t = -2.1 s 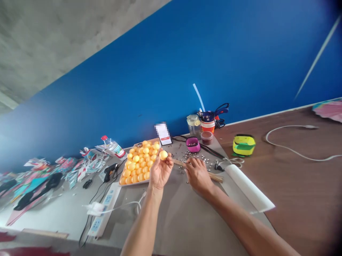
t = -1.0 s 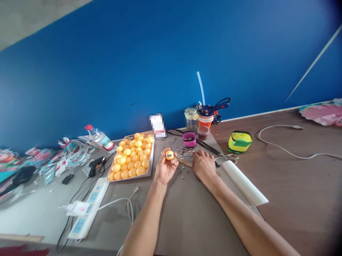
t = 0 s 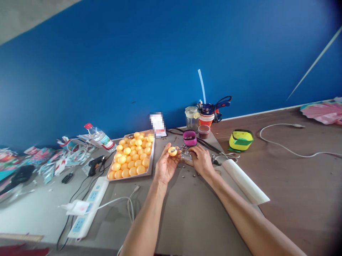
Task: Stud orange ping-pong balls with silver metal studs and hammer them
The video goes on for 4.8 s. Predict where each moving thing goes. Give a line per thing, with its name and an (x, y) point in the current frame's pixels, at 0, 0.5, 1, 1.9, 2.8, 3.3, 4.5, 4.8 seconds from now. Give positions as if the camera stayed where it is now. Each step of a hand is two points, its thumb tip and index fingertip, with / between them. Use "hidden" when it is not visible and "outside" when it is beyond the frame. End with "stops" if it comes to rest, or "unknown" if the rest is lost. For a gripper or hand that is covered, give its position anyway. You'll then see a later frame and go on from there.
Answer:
orange ping-pong ball with silver studs: (173, 151) (174, 152) (175, 153) (179, 153) stops
left hand: (170, 152)/(171, 145) (174, 155)/(172, 146) (176, 155)/(173, 147) (180, 158)/(177, 148) stops
right hand: (192, 152)/(188, 152) (192, 153)/(188, 150) (187, 152)/(187, 151) (185, 155)/(185, 155) (189, 155)/(190, 155) stops

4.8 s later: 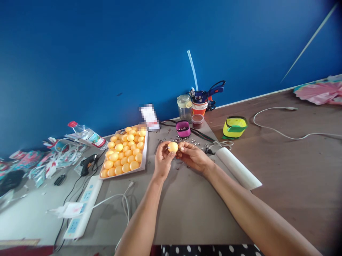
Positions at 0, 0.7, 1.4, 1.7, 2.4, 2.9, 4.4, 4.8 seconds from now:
orange ping-pong ball with silver studs: (173, 147) (174, 147) (173, 147) (173, 147) (175, 148) (166, 145) stops
left hand: (175, 152)/(169, 143) (176, 153)/(171, 144) (174, 151)/(171, 142) (174, 152)/(170, 143) (176, 153)/(172, 144) (163, 147)/(165, 140) stops
right hand: (181, 149)/(181, 149) (182, 149)/(182, 148) (181, 149)/(181, 149) (181, 149)/(181, 149) (181, 149)/(183, 150) (186, 145)/(183, 144) (188, 148)/(187, 150) (191, 148)/(188, 147)

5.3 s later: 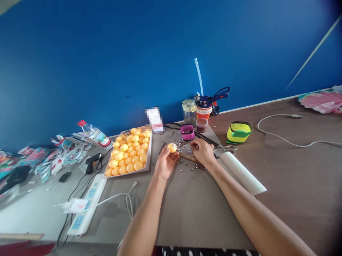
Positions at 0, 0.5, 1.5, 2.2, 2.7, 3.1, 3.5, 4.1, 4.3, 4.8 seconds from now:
orange ping-pong ball with silver studs: (172, 148) (176, 149) (177, 149) (177, 149) (178, 149) (179, 150) (181, 150) (181, 150) (181, 150) (178, 148)
left hand: (170, 148)/(172, 146) (179, 152)/(174, 144) (181, 154)/(177, 145) stops
right hand: (193, 147)/(190, 147) (184, 149)/(185, 149) (183, 151)/(184, 151) (186, 149)/(187, 149) (190, 149)/(189, 150) (191, 151)/(190, 150) (192, 151)/(190, 150) (191, 152)/(190, 151) (190, 152)/(190, 151) (185, 151)/(185, 151)

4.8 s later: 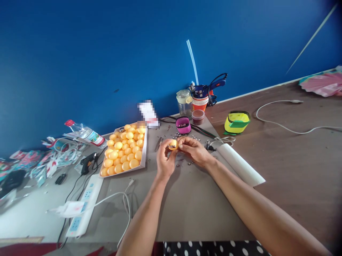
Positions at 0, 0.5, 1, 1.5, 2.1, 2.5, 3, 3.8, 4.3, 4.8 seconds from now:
left hand: (177, 151)/(172, 142) (177, 151)/(173, 142) (176, 151)/(174, 143) (177, 152)/(176, 144) (171, 148)/(169, 140) (173, 148)/(170, 141) (172, 147)/(169, 140) (173, 148)/(171, 141) (175, 149)/(173, 142) (176, 150)/(170, 140)
right hand: (180, 147)/(181, 147) (180, 146)/(180, 146) (178, 147)/(179, 146) (178, 147)/(182, 147) (192, 143)/(188, 138) (191, 145)/(189, 144) (194, 146)/(194, 145) (183, 139)/(185, 140) (181, 143)/(181, 140) (179, 145)/(180, 144)

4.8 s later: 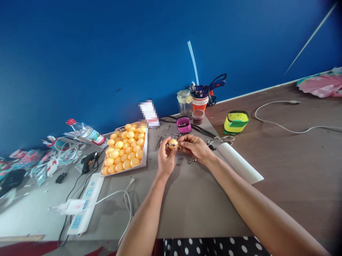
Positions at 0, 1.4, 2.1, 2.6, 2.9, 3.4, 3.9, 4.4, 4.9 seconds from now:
orange ping-pong ball with silver studs: (173, 144) (173, 145) (168, 142) (164, 142) (165, 142) (170, 142) (172, 142) stops
left hand: (177, 148)/(171, 139) (177, 150)/(172, 140) (171, 144)/(166, 139) (167, 143)/(162, 138) (168, 143)/(163, 138) (171, 145)/(168, 138) (174, 147)/(170, 138) (178, 148)/(173, 139) (177, 148)/(173, 139)
right hand: (180, 143)/(181, 142) (179, 145)/(182, 145) (182, 140)/(180, 136) (178, 155)/(177, 155) (176, 155)/(177, 157) (184, 138)/(185, 139) (181, 143)/(183, 143) (179, 145)/(180, 145) (179, 145)/(180, 145)

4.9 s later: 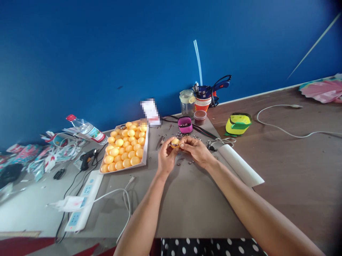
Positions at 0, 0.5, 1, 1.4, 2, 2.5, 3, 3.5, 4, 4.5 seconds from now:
orange ping-pong ball with silver studs: (175, 142) (175, 143) (176, 142) (170, 142) (167, 143) (167, 141) (167, 140) (168, 141) (169, 142) (173, 143)
left hand: (178, 148)/(174, 139) (179, 149)/(174, 139) (179, 148)/(175, 138) (167, 142)/(167, 137) (166, 142)/(165, 139) (163, 141)/(165, 138) (166, 143)/(164, 137) (169, 144)/(165, 138) (168, 145)/(166, 138) (172, 147)/(171, 139)
right hand: (181, 145)/(182, 145) (180, 146)/(182, 145) (183, 141)/(185, 141) (185, 152)/(182, 152) (187, 157)/(188, 160) (185, 158)/(186, 160) (185, 157)/(185, 160) (187, 150)/(183, 150) (182, 144)/(181, 143) (181, 145)/(181, 146)

